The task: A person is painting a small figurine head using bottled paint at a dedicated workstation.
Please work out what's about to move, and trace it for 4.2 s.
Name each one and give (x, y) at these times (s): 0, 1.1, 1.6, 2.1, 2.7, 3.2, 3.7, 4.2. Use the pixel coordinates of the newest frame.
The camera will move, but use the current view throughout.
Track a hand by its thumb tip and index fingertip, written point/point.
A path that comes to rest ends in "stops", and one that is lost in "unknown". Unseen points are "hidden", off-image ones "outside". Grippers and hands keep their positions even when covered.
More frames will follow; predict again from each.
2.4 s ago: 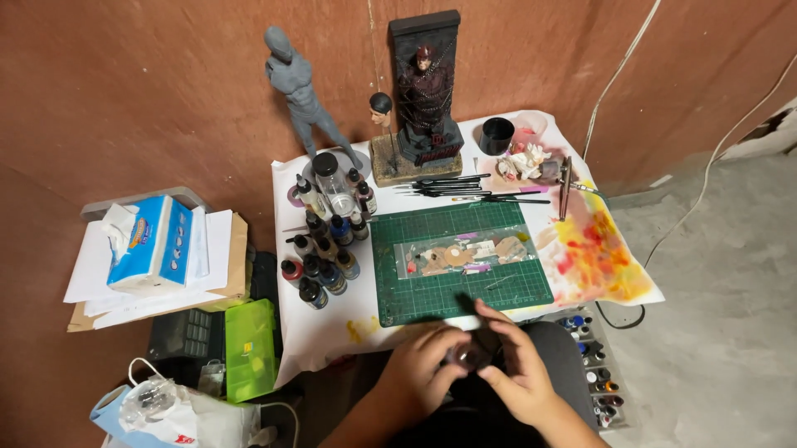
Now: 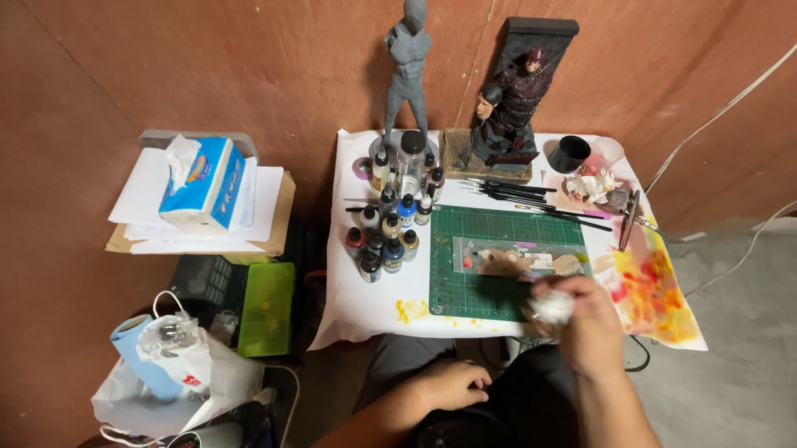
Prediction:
dark red-brown paint bottle: (548, 309) (506, 313) (632, 293) (513, 356) (587, 302) (512, 370) (627, 296) (611, 313)
left hand: (485, 399)/(488, 386) (484, 398)/(488, 386) (485, 399)/(488, 387) (489, 399)/(486, 390) (487, 398)/(484, 387) (500, 388)/(492, 379) (487, 401)/(490, 388) (487, 397)/(488, 386)
right hand: (582, 293)/(565, 287) (540, 320)/(525, 314) (645, 300)/(632, 281) (559, 334)/(533, 329) (637, 314)/(607, 310) (553, 346)/(526, 336) (660, 302)/(634, 301) (643, 327)/(618, 316)

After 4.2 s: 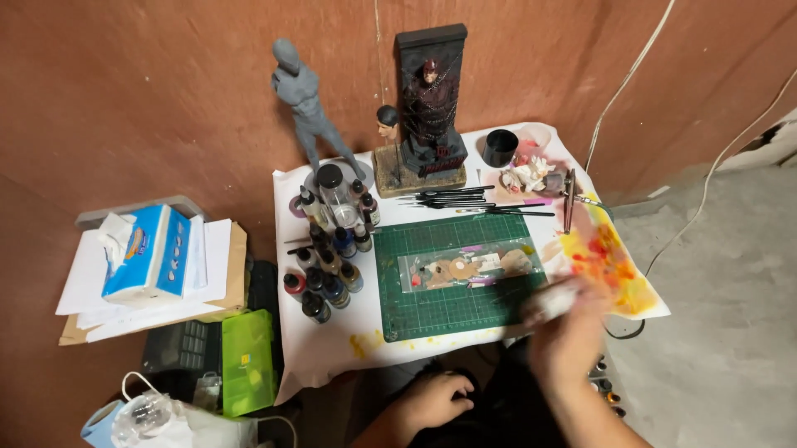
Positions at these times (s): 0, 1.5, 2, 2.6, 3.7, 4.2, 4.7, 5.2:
dark red-brown paint bottle: (550, 302) (564, 286) (404, 282) (359, 252) stops
amber-orange paint bottle: (357, 190) (357, 190) (357, 190) (357, 190) (354, 192) (542, 202) (527, 248) (528, 239)
right hand: (578, 312)/(557, 304) (575, 275)/(555, 271) (396, 299)/(401, 256) (363, 269)/(351, 241) (357, 181)/(357, 175) (573, 191)/(566, 186) (559, 241)/(548, 231) (559, 223)/(552, 222)

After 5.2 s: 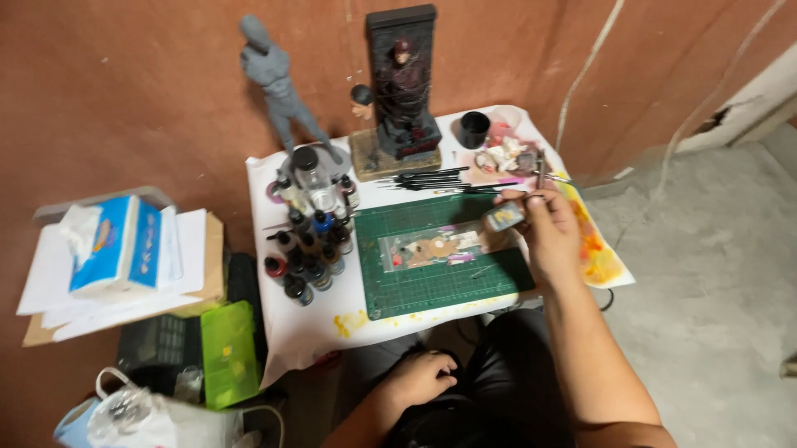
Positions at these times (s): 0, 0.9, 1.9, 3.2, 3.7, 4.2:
amber-orange paint bottle: (507, 215) (506, 235) (503, 227) (496, 252) (483, 249) (477, 241)
right hand: (535, 199)/(528, 199) (529, 215)/(520, 215) (519, 222)/(508, 221) (507, 227)/(499, 224) (504, 231)/(494, 227) (499, 234)/(492, 230)

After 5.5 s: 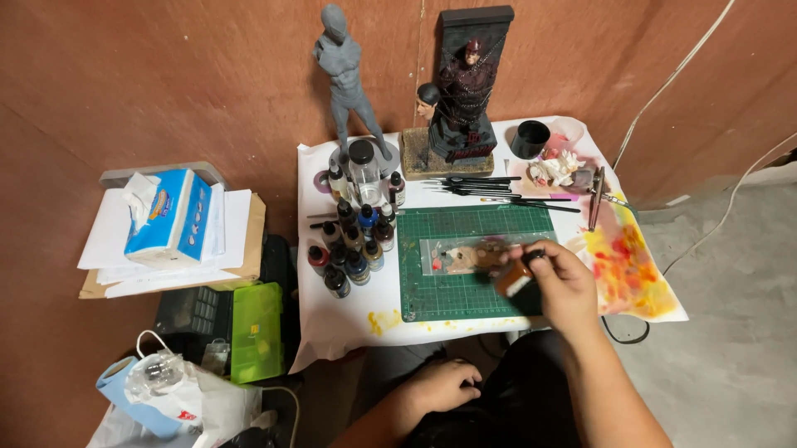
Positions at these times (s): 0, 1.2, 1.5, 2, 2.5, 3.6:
amber-orange paint bottle: (516, 275) (508, 271) (516, 290) (505, 291) (503, 274) (503, 278)
right hand: (534, 258)/(527, 251) (530, 264)/(516, 259) (528, 268)/(519, 262) (522, 270)/(515, 263) stops

